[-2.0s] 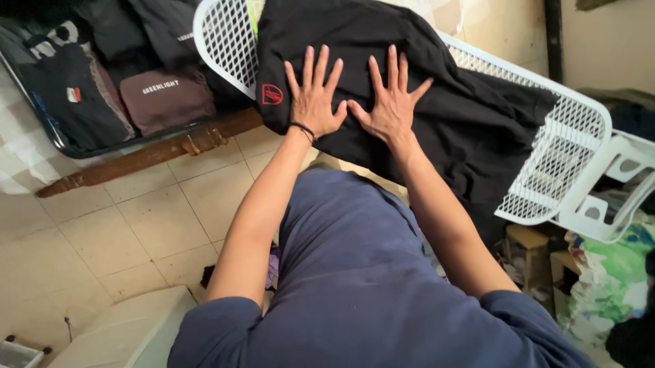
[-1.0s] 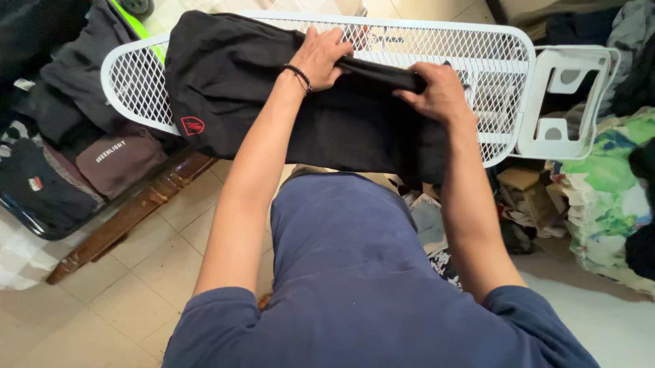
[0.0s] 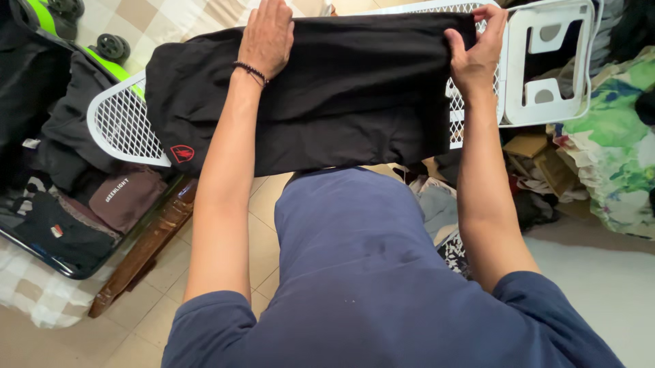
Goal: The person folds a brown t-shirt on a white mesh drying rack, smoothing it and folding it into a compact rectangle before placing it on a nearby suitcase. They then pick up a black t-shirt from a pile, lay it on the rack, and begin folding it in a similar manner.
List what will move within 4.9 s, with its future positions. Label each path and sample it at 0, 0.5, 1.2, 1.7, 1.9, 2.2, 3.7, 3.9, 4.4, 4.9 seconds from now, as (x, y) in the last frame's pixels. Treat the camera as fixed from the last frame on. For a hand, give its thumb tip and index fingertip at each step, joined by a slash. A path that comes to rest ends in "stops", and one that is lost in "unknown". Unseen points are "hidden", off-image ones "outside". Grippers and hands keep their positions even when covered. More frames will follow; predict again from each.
black t-shirt with red shield logo: (312, 94) (298, 102) (300, 106) (302, 110) (301, 108) (301, 106) (330, 106) (327, 107) (321, 106) (317, 107)
left hand: (289, 27)/(285, 17) (388, 76)/(390, 47) (414, 76)/(413, 60) (402, 68)/(396, 66) (400, 67)/(403, 65) (412, 79)/(411, 60) (308, 53)/(299, 51) (309, 57)/(297, 59) (289, 53)/(277, 48) (311, 58)/(304, 35)
right hand: (451, 33)/(476, 13) (428, 46)/(444, 47) (431, 68)/(453, 31) (425, 71)/(434, 45) (433, 67)/(429, 46) (430, 71)/(431, 51) (474, 49)/(481, 48) (465, 59)/(474, 56) (469, 35)/(474, 31) (452, 37)/(484, 22)

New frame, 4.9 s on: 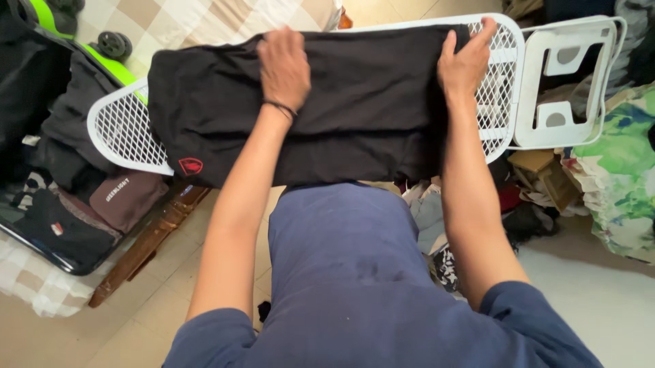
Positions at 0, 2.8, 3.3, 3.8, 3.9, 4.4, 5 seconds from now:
black t-shirt with red shield logo: (312, 107) (275, 113) (277, 115) (279, 112) (285, 110) (284, 114) (309, 112)
right hand: (453, 32)/(487, 16) (404, 160)/(414, 168) (412, 155)/(426, 148) (430, 152)/(441, 148) (430, 148)/(447, 137) (384, 112)/(408, 83) (398, 69)/(427, 31)

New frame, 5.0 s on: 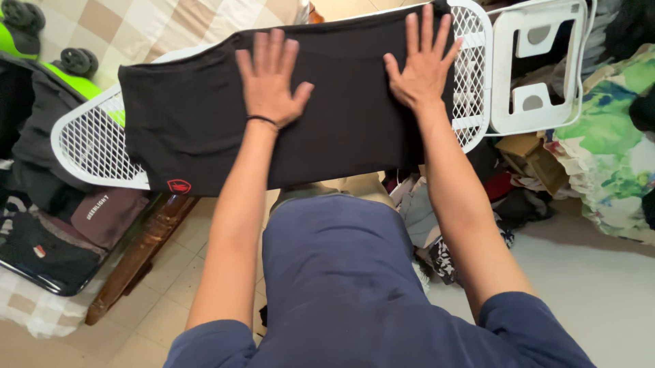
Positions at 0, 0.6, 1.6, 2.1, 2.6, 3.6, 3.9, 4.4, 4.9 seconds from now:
black t-shirt with red shield logo: (297, 107) (307, 100) (294, 111) (323, 115) (301, 112) (296, 116) (299, 111) (298, 109) (291, 104)
left hand: (308, 86)/(289, 40) (318, 96)/(309, 53) (203, 122)/(169, 97) (245, 117)/(233, 89) (196, 93)/(164, 70) (314, 91)/(306, 55) (300, 113)/(289, 78) (297, 137)/(278, 103) (269, 137)/(247, 101)
right hand: (386, 58)/(414, 17) (387, 77)/(406, 37) (317, 115)/(319, 79) (279, 127)/(266, 100) (403, 95)/(418, 65) (327, 150)/(326, 121) (346, 95)/(353, 60) (338, 133)/(343, 104) (320, 136)/(335, 102)

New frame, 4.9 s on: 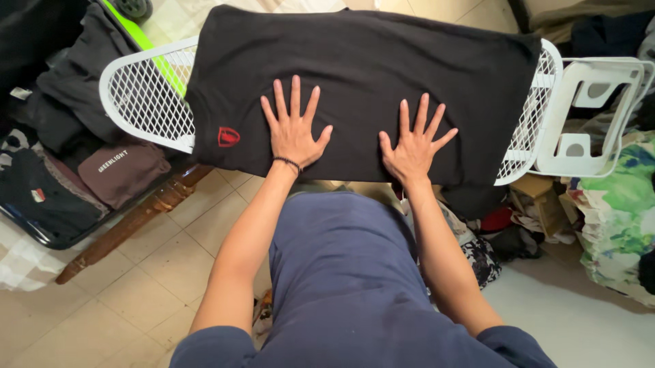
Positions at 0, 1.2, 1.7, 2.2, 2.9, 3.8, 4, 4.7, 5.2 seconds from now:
black t-shirt with red shield logo: (358, 97) (344, 95) (334, 101) (326, 100) (296, 108) (362, 119) (360, 122) (363, 130) (357, 130)
left hand: (328, 130)/(315, 88) (351, 133)/(338, 95) (395, 131)/(407, 99) (380, 60)/(376, 19) (444, 55)/(455, 25) (331, 142)/(301, 120) (354, 153)/(333, 125) (315, 158)/(292, 133) (285, 151)/(258, 133)
right hand: (380, 136)/(403, 103) (476, 119)/(504, 96) (403, 141)/(426, 111) (431, 145)/(466, 123) (375, 174)/(382, 144) (411, 94)/(424, 58) (353, 146)/(343, 116) (306, 144)/(286, 124) (293, 136)/(268, 115)

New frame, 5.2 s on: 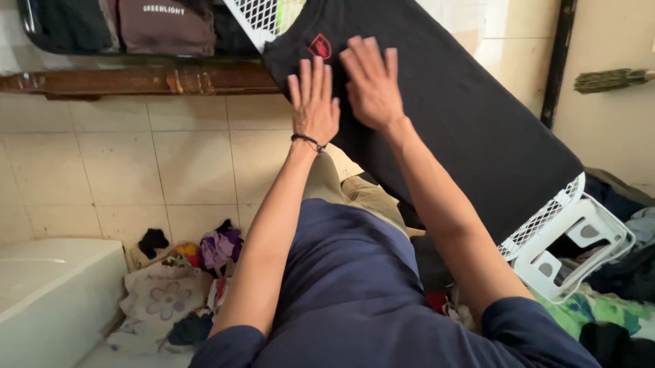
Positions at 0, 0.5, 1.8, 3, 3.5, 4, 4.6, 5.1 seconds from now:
black t-shirt with red shield logo: (425, 118) (420, 109) (465, 115) (509, 128) (559, 134) (568, 135) (564, 161) (580, 194)
left hand: (337, 101)/(324, 66) (291, 91)/(276, 81) (346, 92)/(348, 58) (485, 129)/(513, 107) (514, 159)/(551, 145) (510, 171)/(541, 145) (464, 207)/(488, 204) (333, 120)/(324, 105)
right hand: (354, 90)/(349, 55) (346, 65)/(351, 23) (389, 119)/(407, 87) (447, 151)/(479, 128) (470, 193)/(500, 176) (486, 218)/(514, 201) (490, 217)/(521, 200) (424, 177)/(426, 168)

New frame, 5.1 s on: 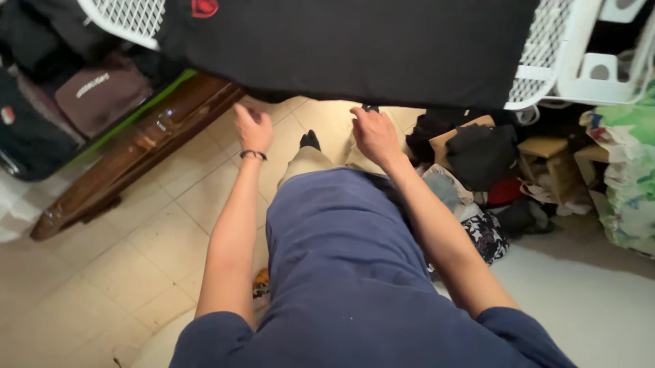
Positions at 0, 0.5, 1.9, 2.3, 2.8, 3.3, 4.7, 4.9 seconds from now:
black t-shirt with red shield logo: (343, 49) (343, 49) (297, 57) (284, 54) (291, 57) (272, 60) (311, 51) (311, 53)
left hand: (263, 112)/(248, 103) (246, 74)/(215, 50) (188, 96)/(189, 75) (181, 39)/(169, 42) (186, 41)/(164, 46) (247, 84)/(240, 49) (361, 77)/(368, 66) (350, 78)/(350, 74)
right hand: (356, 120)/(352, 110) (337, 111)/(340, 104) (386, 118)/(382, 101) (364, 67)/(371, 64) (356, 74)/(371, 76) (261, 102)/(246, 70) (372, 103)/(371, 90) (378, 106)/(385, 87)

